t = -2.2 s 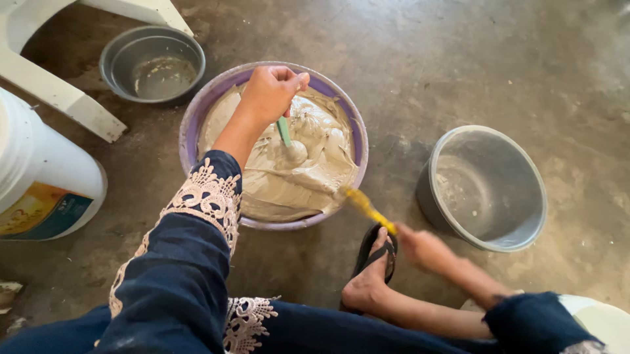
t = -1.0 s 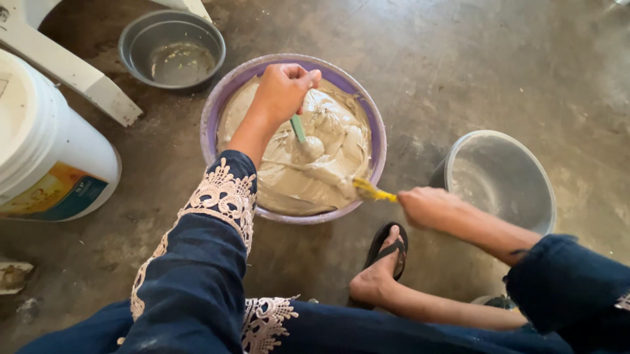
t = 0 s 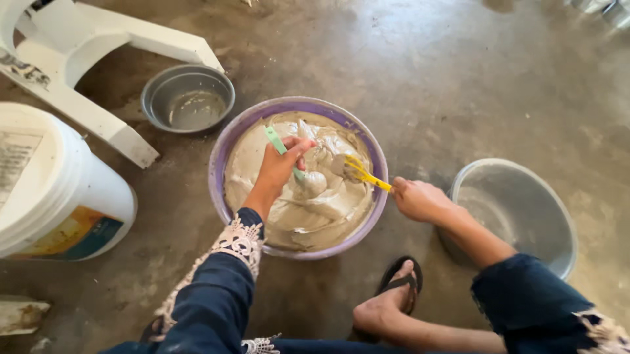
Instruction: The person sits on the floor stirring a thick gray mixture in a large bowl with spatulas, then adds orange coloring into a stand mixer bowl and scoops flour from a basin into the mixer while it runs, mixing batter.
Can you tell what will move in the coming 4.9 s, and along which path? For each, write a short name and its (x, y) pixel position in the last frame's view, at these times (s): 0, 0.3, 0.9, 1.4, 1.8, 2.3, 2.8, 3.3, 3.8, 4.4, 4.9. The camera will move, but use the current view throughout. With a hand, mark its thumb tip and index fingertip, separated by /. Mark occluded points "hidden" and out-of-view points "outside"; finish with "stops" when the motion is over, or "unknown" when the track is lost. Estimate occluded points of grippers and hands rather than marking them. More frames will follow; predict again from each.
mint green spatula with white blade: (291, 162) (280, 179) (273, 183) (247, 174) (269, 171) (251, 172) (297, 180) (261, 178) (277, 181) (214, 177) (201, 183)
yellow spatula: (382, 184) (361, 195) (356, 193) (318, 203) (320, 188) (345, 198) (349, 203) (310, 191) (327, 199) (319, 201) (309, 204)
left hand: (312, 139)/(317, 144) (278, 144)/(287, 154) (253, 145)/(263, 155) (182, 130)/(206, 143) (253, 120)/(253, 137) (190, 118)/(202, 128) (307, 150)/(307, 169) (209, 128)/(229, 149) (270, 146)/(259, 170) (112, 132)/(140, 149) (94, 159)/(123, 161)
right hand: (393, 189)/(395, 188) (384, 211)/(368, 193) (364, 202)/(349, 185) (340, 223)/(324, 202) (349, 215)/(336, 195) (356, 209)/(346, 196) (366, 213)/(355, 207) (339, 220)/(326, 196) (352, 223)/(341, 201) (338, 232)/(329, 204) (325, 229)/(318, 203)

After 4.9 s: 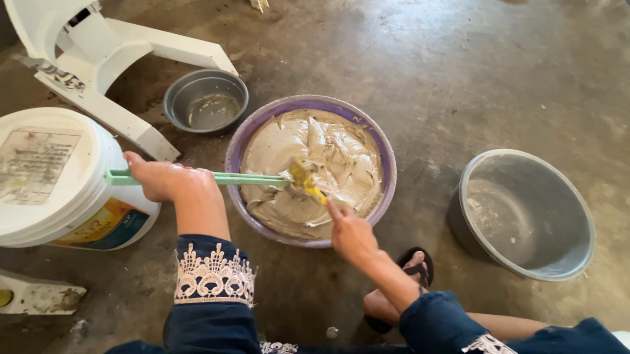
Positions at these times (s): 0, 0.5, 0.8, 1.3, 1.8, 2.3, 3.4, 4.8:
mint green spatula with white blade: (219, 178) (209, 178) (194, 191) (189, 178) (212, 156) (218, 164) (212, 177) (216, 167)
yellow spatula: (320, 198) (307, 188) (342, 193) (346, 194) (312, 185) (319, 187) (347, 191) (404, 211)
left hand: (124, 156)/(148, 158) (117, 148)/(141, 165) (100, 173)/(123, 187) (86, 145)/(108, 162) (126, 109)/(156, 141) (138, 128)/(162, 153) (106, 146)/(144, 174) (72, 139)/(120, 167)
right hand: (336, 221)/(329, 197) (332, 216)/(322, 191) (355, 211)/(344, 189) (355, 204)/(346, 185) (332, 209)/(323, 182) (338, 209)/(325, 179) (364, 207)/(355, 189) (407, 219)/(405, 210)

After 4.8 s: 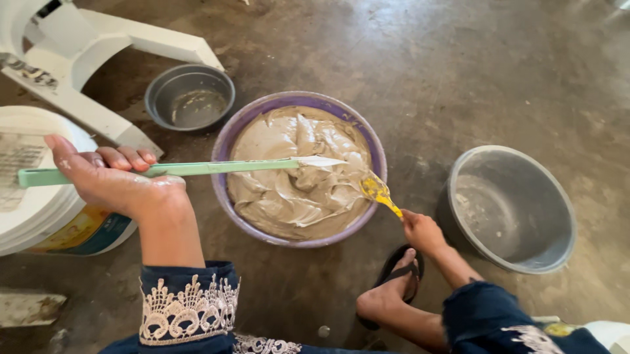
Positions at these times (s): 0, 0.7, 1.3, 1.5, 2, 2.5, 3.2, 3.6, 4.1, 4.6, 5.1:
mint green spatula with white blade: (202, 168) (206, 170) (215, 170) (211, 171) (214, 171) (191, 181) (147, 182) (134, 185) (86, 199) (126, 190) (146, 183)
yellow spatula: (394, 207) (391, 225) (421, 202) (418, 193) (385, 236) (397, 183) (450, 95) (376, 181) (330, 186) (409, 194) (424, 195)
left hand: (42, 142)/(97, 170) (77, 132)/(118, 152) (95, 127)/(133, 152) (90, 130)/(128, 157) (92, 130)/(131, 149) (53, 150)/(101, 173) outside/(26, 209) outside/(41, 196) outside/(11, 214) outside/(40, 211) outside/(38, 211)
right hand: (397, 215)/(395, 207) (398, 230)/(393, 222) (419, 204)/(412, 205) (420, 197)/(415, 197) (397, 241)/(391, 239) (412, 191)/(410, 192) (442, 126)/(433, 133) (370, 179)/(380, 198) (335, 190)/(325, 191) (417, 204)/(407, 190) (435, 206)/(418, 194)

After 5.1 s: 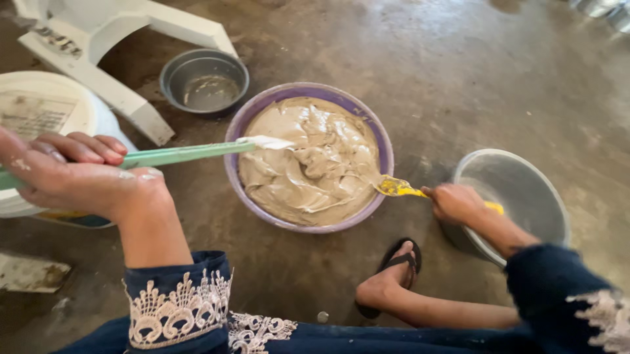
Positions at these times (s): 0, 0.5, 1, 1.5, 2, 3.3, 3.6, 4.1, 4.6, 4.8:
mint green spatula with white blade: (167, 155) (143, 162) (159, 98) (196, 107) (196, 107) (196, 107) (196, 107) (196, 107) hidden hidden
yellow spatula: (425, 194) (385, 151) (215, 96) (214, 104) (214, 104) (214, 104) (214, 104) (214, 104) hidden hidden
purple basin of gray batter: (309, 157) (309, 157) (309, 157) (310, 155) (361, 128) outside hidden hidden hidden hidden
left hand: outside/(65, 171) outside/(65, 181) (107, 82)/(109, 76) (241, 179)/(242, 175) (319, 141)/(322, 146) (281, 89)/(244, 24) (175, 134)/(113, 92) (3, 243)/outside outside outside
right hand: (436, 205)/(419, 192) (391, 153)/(382, 150) (208, 95)/(205, 91) (274, 128)/(257, 109) (494, 156)/(477, 150) (305, 31)/(294, 27) (231, 132)/(231, 129) (202, 224)/(183, 217) (7, 221)/outside outside

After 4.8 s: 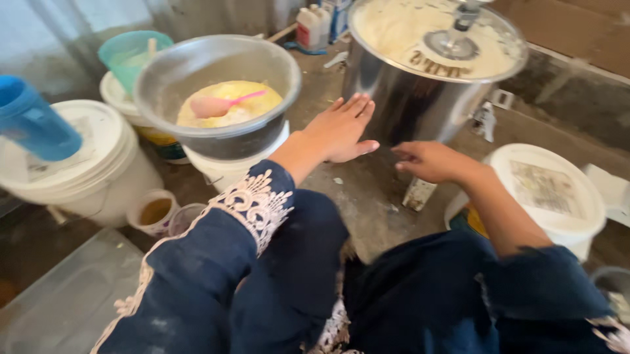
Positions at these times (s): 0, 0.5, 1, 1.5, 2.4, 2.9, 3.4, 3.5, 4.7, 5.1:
green bee-print cushion in plastic: hidden hidden (267, 283) (267, 283) (267, 283) (259, 352) (264, 352) outside outside outside
left hand: (374, 146)/(369, 101) (312, 129)/(299, 77) (427, 134)/(419, 77) (411, 76)/(375, 41) (319, 145)/(258, 139) outside outside outside outside outside
right hand: (397, 167)/(394, 150) (341, 157)/(336, 139) (460, 124)/(474, 97) (441, 74)/(465, 31) unknown

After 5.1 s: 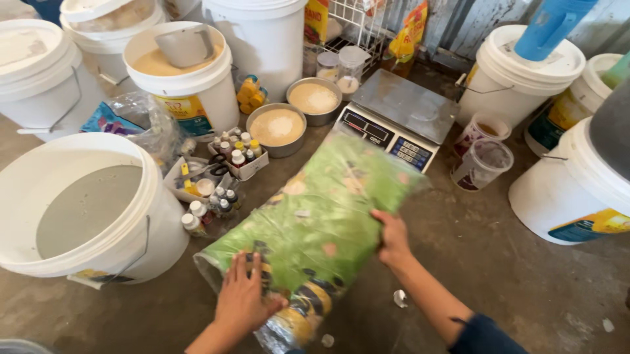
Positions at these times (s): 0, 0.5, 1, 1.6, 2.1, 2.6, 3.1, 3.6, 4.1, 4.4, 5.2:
green bee-print cushion in plastic: (313, 234) (326, 242) (323, 244) (315, 211) (315, 211) (315, 211) (315, 211) (315, 211) (315, 211) (315, 211) hidden
yellow-capped coloring bottle: (256, 148) (256, 148) (256, 148) (256, 148) (266, 152) (227, 163) (222, 187) (326, 136) outside outside outside
small white-capped dropper bottle: hidden hidden hidden hidden hidden hidden hidden (413, 101) outside outside hidden
left hand: (286, 301)/(256, 251) (300, 296)/(281, 248) (324, 233)/(299, 194) (274, 183)/(237, 162) (253, 201)/(219, 181) (250, 177)/(236, 169) (244, 202)/(231, 189) (350, 157)/(342, 147) outside outside outside
right hand: (374, 206)/(372, 203) (397, 211)/(423, 200) (369, 184)/(383, 154) (279, 153)/(277, 131) (271, 150)/(271, 140) (231, 119)/(231, 122) (239, 131)/(236, 127) (409, 77)/(394, 69) outside outside outside

